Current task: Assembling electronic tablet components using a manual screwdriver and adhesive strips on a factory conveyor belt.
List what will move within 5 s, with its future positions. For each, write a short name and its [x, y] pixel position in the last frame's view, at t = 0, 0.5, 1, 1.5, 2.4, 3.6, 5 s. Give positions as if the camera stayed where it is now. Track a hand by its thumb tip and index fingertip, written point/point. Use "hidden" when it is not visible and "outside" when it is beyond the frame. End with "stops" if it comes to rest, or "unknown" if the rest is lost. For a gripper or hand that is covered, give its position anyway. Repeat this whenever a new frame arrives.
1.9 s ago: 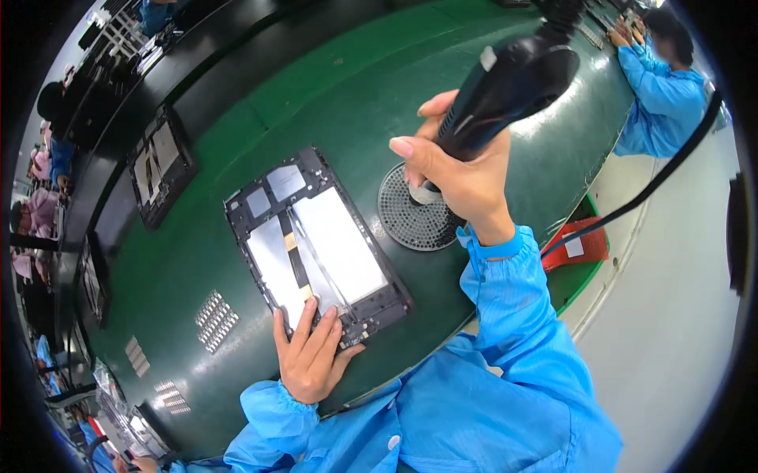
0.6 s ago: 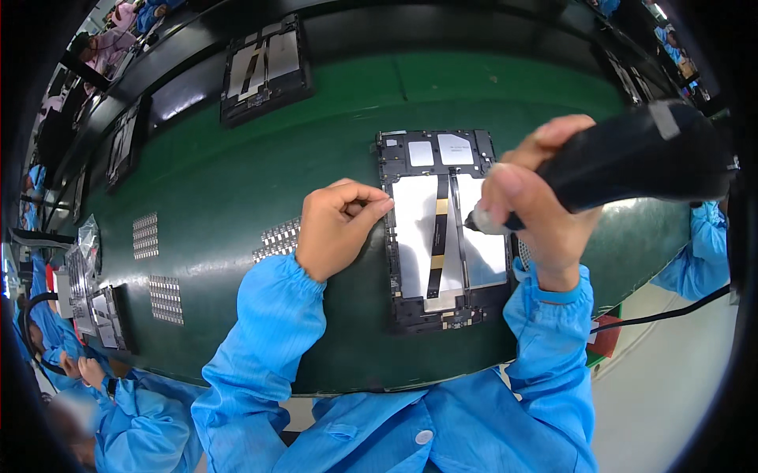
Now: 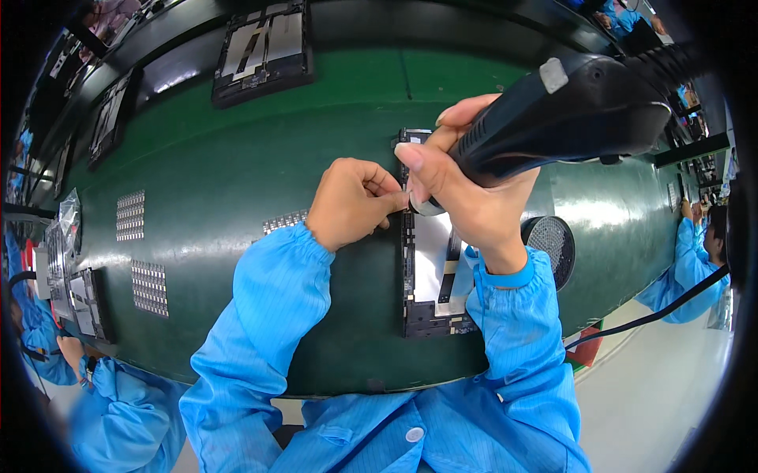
black electric screwdriver: [545, 124] [552, 121] [586, 148] [585, 152] [546, 143] [646, 194] [629, 226]
notched sheet of small parts: [287, 225] [287, 225] [287, 225] [287, 225] [287, 225] [365, 215] [371, 242]
left hand: [405, 199]/[395, 200] [417, 196]/[410, 198] [435, 218]/[436, 203] [442, 213]/[441, 202] [430, 192]/[418, 197] [334, 225]/[325, 189] [343, 232]/[334, 233]
right hand: [407, 153]/[444, 111] [429, 147]/[463, 109] [463, 157]/[494, 126] [473, 164]/[502, 129] [448, 157]/[470, 130] [615, 176]/[647, 133] [579, 213]/[600, 206]

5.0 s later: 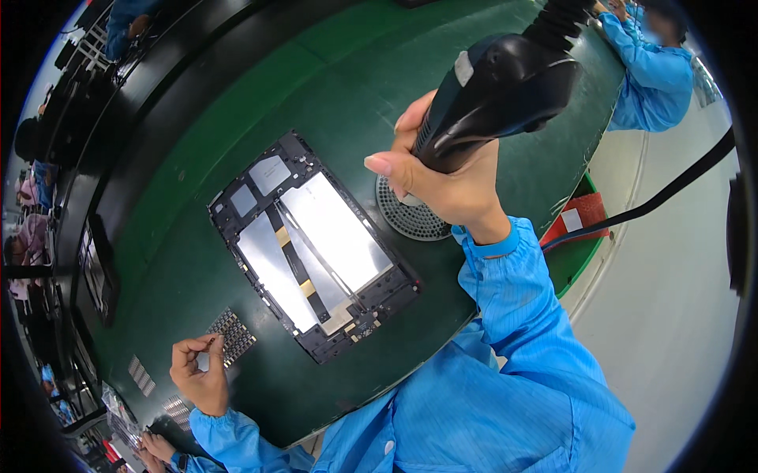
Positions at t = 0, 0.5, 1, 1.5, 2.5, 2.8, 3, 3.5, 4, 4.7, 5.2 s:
black electric screwdriver: [488, 101] [479, 102] [167, 177] [158, 201] [329, 172] [346, 197] [366, 193] [295, 281] [275, 247] [545, 30] [498, 56]
open black tablet assembly: [314, 246] [314, 246] [314, 246] [309, 247] [188, 147] [117, 202] stops
open black tablet assembly: hidden hidden hidden hidden outside outside outside outside outside [278, 228] [313, 234]
left hand: [217, 341]/[210, 348] [275, 353]/[275, 348] [320, 326]/[312, 318] [314, 315]/[309, 312] [206, 223]/[189, 203] [267, 226]/[256, 206] [260, 208]/[246, 189] [354, 50]/[325, 21] [256, 43]/[263, 11] [302, 330]/[279, 305] [378, 333]/[358, 316]
right hand: [374, 164]/[402, 123] [362, 167]/[387, 126] [178, 270]/[153, 226] [174, 258]/[161, 219] [278, 242]/[287, 172] [363, 210]/[297, 186] [353, 234]/[303, 209] [330, 332]/[297, 254] [311, 296]/[298, 228] [423, 81]/[442, 32] [392, 104]/[416, 69]

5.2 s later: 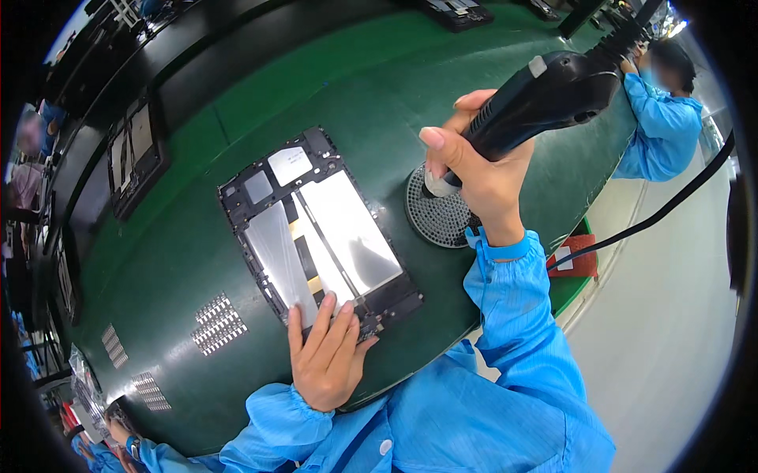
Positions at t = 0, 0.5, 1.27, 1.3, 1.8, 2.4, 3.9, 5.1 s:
black electric screwdriver: [527, 109] [520, 106] [445, 130] [424, 132] [266, 93] [288, 79] [559, 98] [443, 25]
open black tablet assembly: [317, 240] [340, 226] stops
notched sheet of small parts: [218, 325] [218, 325] [218, 325] [218, 325] [218, 325] [218, 325] [251, 296] [247, 293]
left hand: [367, 345]/[351, 326] [336, 330]/[337, 322] [267, 258]/[264, 252] [266, 250]/[263, 245] [280, 225]/[274, 226] [292, 211]/[291, 217] [227, 298]/[220, 294] [323, 281]/[320, 274]
right hand: [428, 133]/[453, 105] [423, 136]/[449, 107] [340, 175]/[376, 84] [318, 182]/[351, 85] [210, 207]/[203, 147] [219, 186]/[228, 139] [482, 113]/[502, 90] [321, 120]/[342, 55]

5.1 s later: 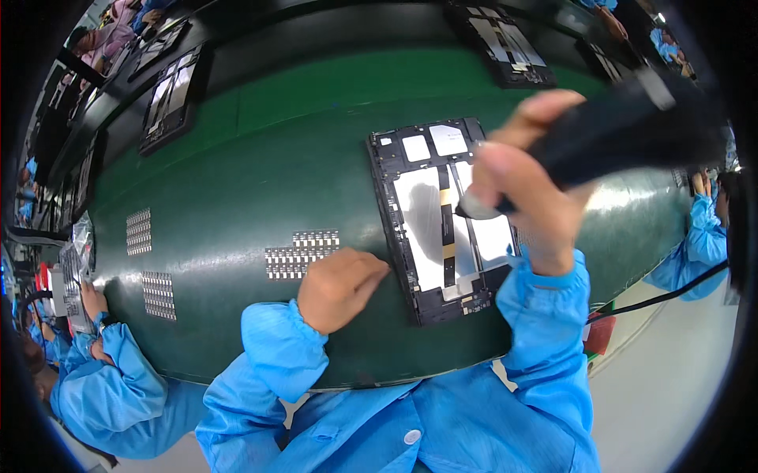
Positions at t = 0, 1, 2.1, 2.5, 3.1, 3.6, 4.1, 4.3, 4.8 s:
black electric screwdriver: [604, 136] [469, 84] [596, 196] [571, 230] [514, 225] [655, 189] [644, 194] stops
open black tablet assembly: [444, 219] [444, 219] [320, 63] [310, 49] stops
open black tablet assembly: [503, 45] [503, 45] [503, 45] [503, 45] [481, 31] [476, 131] [454, 229] [453, 225] [461, 229]
left hand: [377, 272]/[380, 266] [327, 238]/[325, 228] [317, 130]/[309, 108] [394, 131]/[392, 106] [430, 63]/[449, 33] [411, 200]/[438, 156] [424, 344]/[438, 310] [432, 341]/[447, 315] [442, 313]/[455, 308]
right hand: [483, 155]/[516, 106] [366, 137]/[388, 101] [568, 227]/[550, 156] [570, 237]/[515, 204] [525, 262]/[508, 233] [665, 208]/[616, 185] unknown

